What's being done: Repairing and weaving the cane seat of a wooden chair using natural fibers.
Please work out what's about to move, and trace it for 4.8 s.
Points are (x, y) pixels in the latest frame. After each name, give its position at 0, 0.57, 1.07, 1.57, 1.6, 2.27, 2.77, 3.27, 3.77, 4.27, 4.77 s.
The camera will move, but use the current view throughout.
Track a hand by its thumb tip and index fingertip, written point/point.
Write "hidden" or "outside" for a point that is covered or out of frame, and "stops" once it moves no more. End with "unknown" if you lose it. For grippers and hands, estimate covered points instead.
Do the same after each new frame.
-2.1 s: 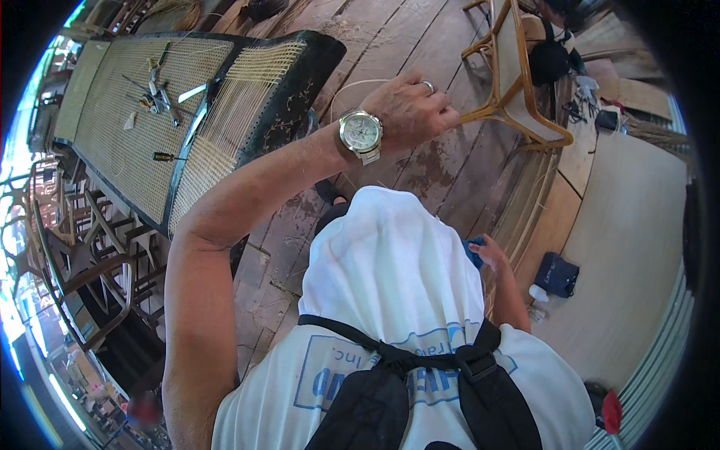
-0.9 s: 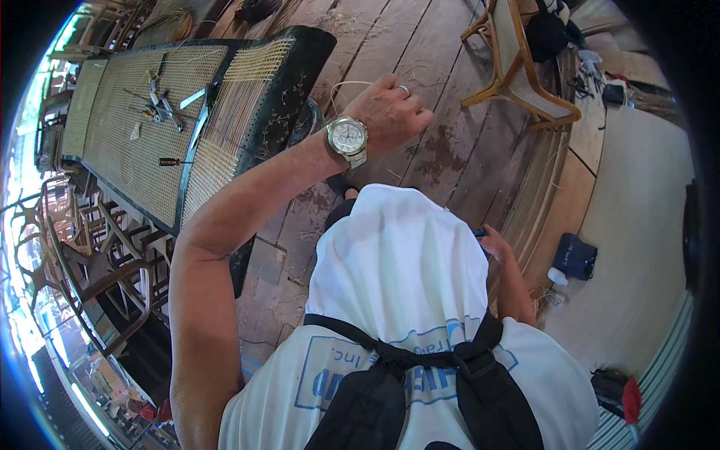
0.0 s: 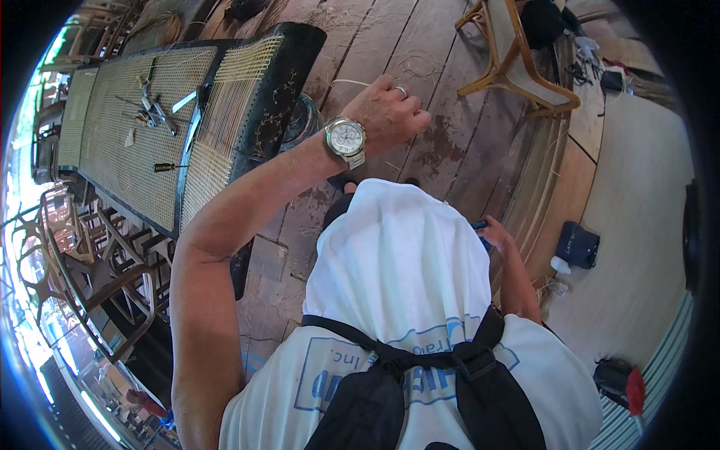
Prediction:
small blue cloth: (481, 233) (484, 170) (224, 132) (190, 182) stops
thin cane strand: (349, 81) (352, 158) (272, 192) (243, 173) (245, 170) (338, 126) (293, 112) (257, 105) (334, 52) (277, 94) (278, 97)
left hand: (406, 119)/(409, 117) (356, 123)/(356, 115) (263, 193)/(265, 191) (211, 190)/(213, 189) (209, 187)/(211, 186) (280, 116)/(281, 118) (263, 107)/(276, 109) (238, 98)/(240, 94) (256, 105)/(261, 104) (267, 101)/(269, 105) (268, 104)/(270, 109)
right hand: (475, 233)/(476, 223) (484, 162)/(484, 154) (220, 146)/(209, 130) (194, 182)/(184, 167) (192, 179)/(184, 163) (448, 105)/(452, 96) (288, 107)/(292, 110) (261, 102)/(264, 106) (359, 64)/(362, 64) (279, 91)/(292, 91) (283, 94)/(293, 98)

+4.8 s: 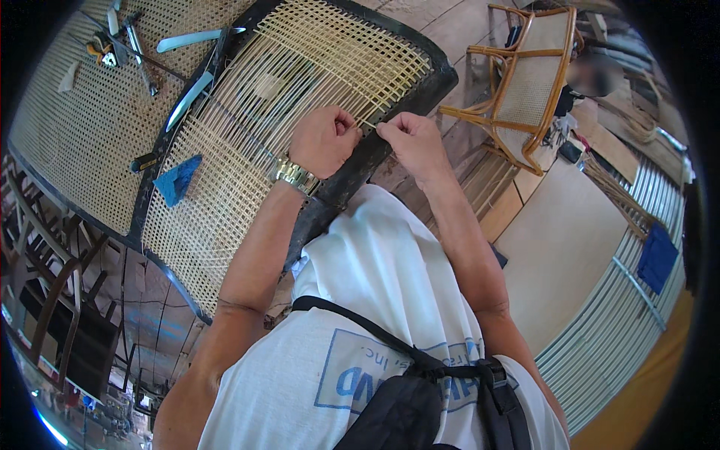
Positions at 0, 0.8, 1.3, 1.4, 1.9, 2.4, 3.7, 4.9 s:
thin cane strand: (369, 125) (363, 124) (358, 120) (358, 120) (358, 124) (353, 120) stops
left hand: (357, 131)/(348, 130) (346, 126)/(340, 122) (336, 116)/(335, 108) (338, 117)/(339, 111) (334, 123)/(330, 117) (331, 117)/(328, 111) (329, 111)/(323, 111) (328, 103)/(333, 97)
right hand: (382, 129)/(385, 137) (374, 130)/(379, 131) (372, 130)/(376, 132) (374, 131)/(378, 132) (371, 133)/(374, 134) (371, 129)/(374, 131) (372, 129)/(380, 128) (367, 120)/(373, 122)

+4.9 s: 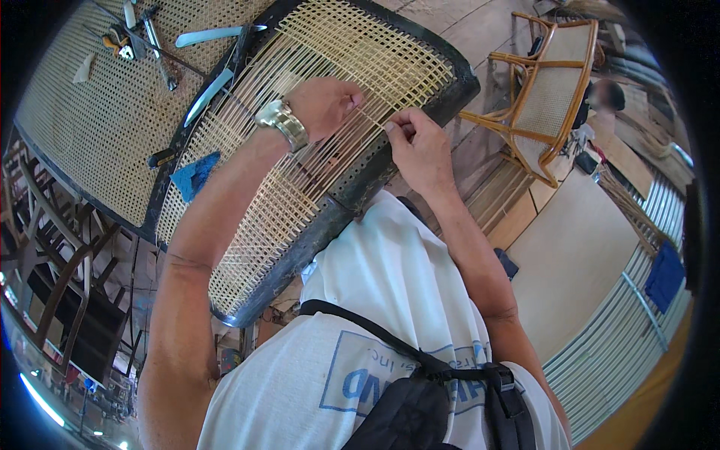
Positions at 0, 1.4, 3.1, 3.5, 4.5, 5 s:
thin cane strand: (374, 119) (385, 117) (366, 100) (336, 87) (347, 74) (361, 89)
left hand: (349, 106)/(355, 100) (342, 91)/(343, 87) (291, 51)/(293, 43) outside outside (361, 91)/(362, 72)
right hand: (389, 126)/(395, 129) (427, 140)/(430, 142) (419, 147)/(421, 147) (435, 155)/(434, 155) (422, 141)/(422, 144) (454, 170)/(454, 164)

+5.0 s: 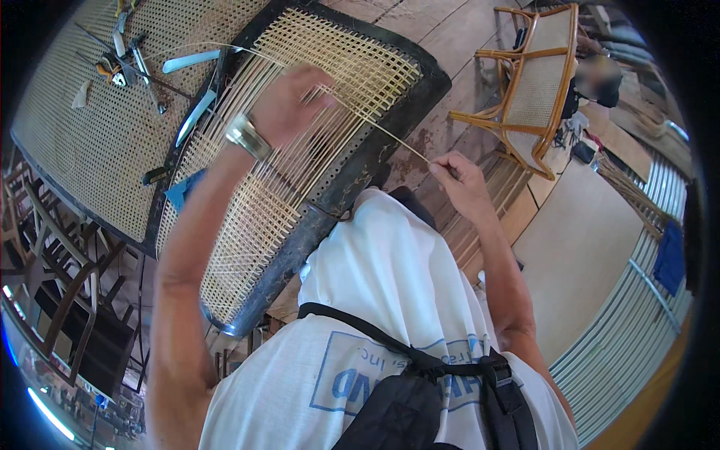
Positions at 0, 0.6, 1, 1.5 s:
thin cane strand: (335, 98) (374, 113) (328, 85) (310, 79)
left hand: (330, 99)/(330, 81) (363, 103)/(356, 96) (357, 90)/(341, 89) (366, 174)/(362, 169)
right hand: (434, 167)/(434, 162) (449, 176)/(447, 172) (409, 138)/(408, 134) (367, 97)/(366, 95)

